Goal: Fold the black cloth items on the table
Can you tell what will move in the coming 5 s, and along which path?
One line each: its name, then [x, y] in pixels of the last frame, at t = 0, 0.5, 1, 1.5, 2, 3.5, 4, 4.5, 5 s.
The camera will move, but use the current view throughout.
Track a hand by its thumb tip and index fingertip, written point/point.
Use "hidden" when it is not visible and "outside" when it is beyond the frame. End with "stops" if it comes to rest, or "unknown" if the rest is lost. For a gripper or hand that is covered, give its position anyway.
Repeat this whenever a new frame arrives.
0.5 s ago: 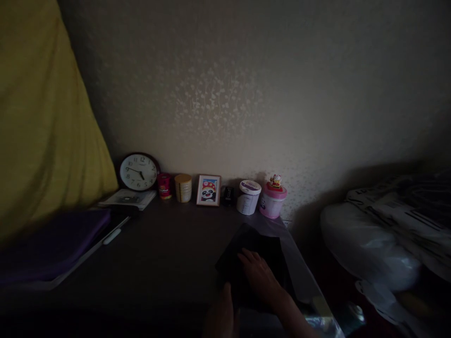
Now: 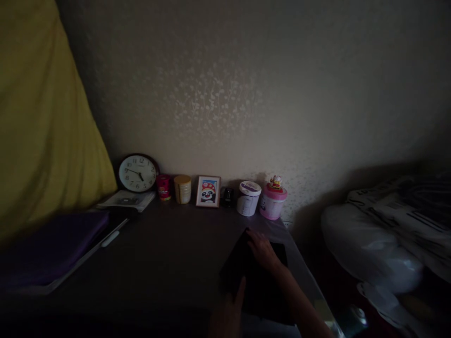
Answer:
left hand: [233, 319]/[244, 279] [232, 308]/[240, 280] [232, 309]/[243, 279] [234, 306]/[237, 280] [234, 313]/[235, 280] [238, 306]/[234, 281] [240, 319]/[238, 285] [238, 309]/[246, 280] [236, 307]/[245, 279]
right hand: [250, 242]/[246, 233] [248, 227]/[245, 229] [247, 230]/[246, 230] [235, 262]/[234, 266] [251, 232]/[249, 232] [240, 267]/[239, 258] [236, 272]/[230, 274] [238, 269]/[231, 274] [244, 268]/[237, 268]

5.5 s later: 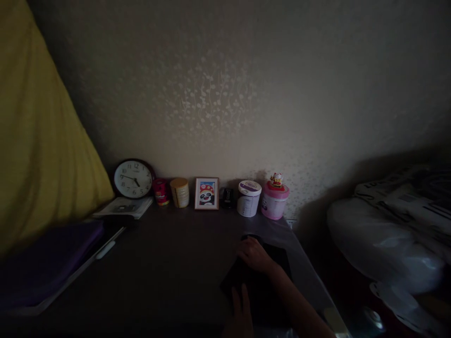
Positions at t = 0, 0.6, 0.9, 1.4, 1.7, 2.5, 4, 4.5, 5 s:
left hand: [235, 318]/[244, 288] [234, 317]/[244, 288] [236, 322]/[245, 287] [237, 321]/[244, 287] [236, 317]/[242, 288] [241, 323]/[242, 295] [236, 320]/[246, 284] [237, 319]/[247, 284] [242, 324]/[247, 284]
right hand: [239, 253]/[238, 257] [247, 253]/[243, 251] [290, 263]/[288, 259] [282, 277]/[281, 272] [254, 261]/[253, 252] [236, 265]/[240, 249] [243, 241]/[240, 243] [247, 247]/[243, 244] [289, 269]/[285, 267]

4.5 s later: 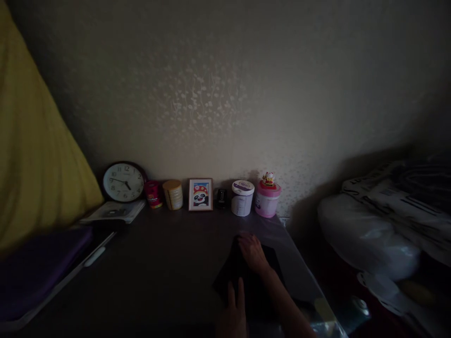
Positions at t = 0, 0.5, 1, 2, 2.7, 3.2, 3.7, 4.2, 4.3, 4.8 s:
left hand: [232, 317]/[242, 282] [236, 321]/[241, 282] [237, 323]/[238, 284] [236, 316]/[234, 289] [235, 318]/[249, 285] [230, 312]/[244, 283] [228, 309]/[240, 282] [227, 315]/[237, 283] stops
right hand: [241, 246]/[237, 243] [282, 264]/[278, 263] [276, 270]/[275, 266] [234, 257]/[236, 247] [233, 259]/[228, 257] [241, 256]/[236, 250] [238, 253]/[233, 253] [259, 241]/[256, 237] [270, 250]/[268, 246] [275, 266]/[272, 268]

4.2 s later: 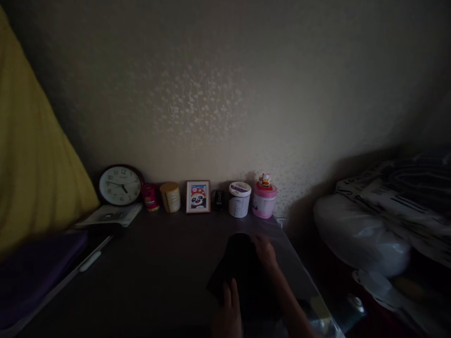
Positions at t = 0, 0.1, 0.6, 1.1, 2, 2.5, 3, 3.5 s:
right hand: [256, 240]/[253, 236] [267, 249]/[264, 246] [272, 265]/[269, 267] [273, 267]/[271, 270] [244, 240]/[244, 237] [232, 247]/[234, 240] [237, 266]/[230, 264] [243, 234]/[240, 230]

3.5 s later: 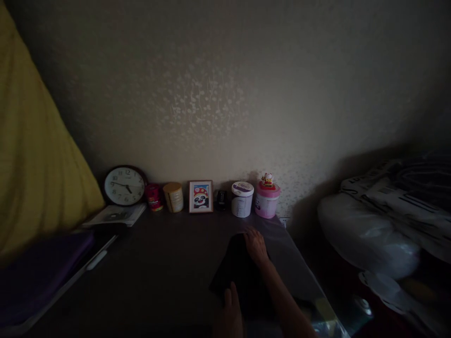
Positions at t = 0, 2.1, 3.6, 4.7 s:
black cloth: [244, 273] [250, 279] [252, 278] [248, 277]
left hand: [227, 318]/[233, 286] [232, 319]/[226, 304] [233, 323]/[224, 296] [224, 316]/[234, 283]
right hand: [246, 235]/[243, 230] [275, 287]/[270, 281] [229, 258]/[229, 253] [232, 245]/[228, 251]

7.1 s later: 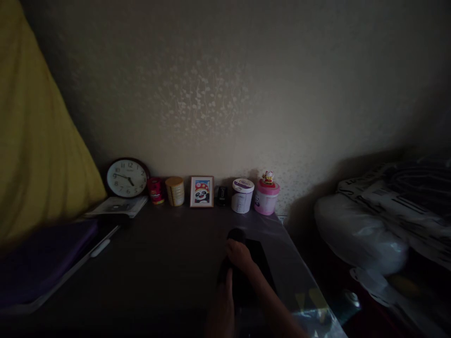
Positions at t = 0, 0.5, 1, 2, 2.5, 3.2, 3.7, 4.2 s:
left hand: [236, 307]/[233, 275] [228, 316]/[228, 275] [228, 312]/[228, 275] [232, 307]/[227, 274] [230, 308]/[227, 275] [229, 303]/[224, 273] [228, 305]/[222, 273] [226, 308]/[221, 277]
right hand: [228, 246]/[225, 249] [234, 265]/[226, 265] [231, 235]/[227, 238] [266, 255]/[262, 255] [247, 249]/[244, 245] [226, 258]/[224, 253] [224, 263]/[217, 265] [227, 253]/[221, 256]

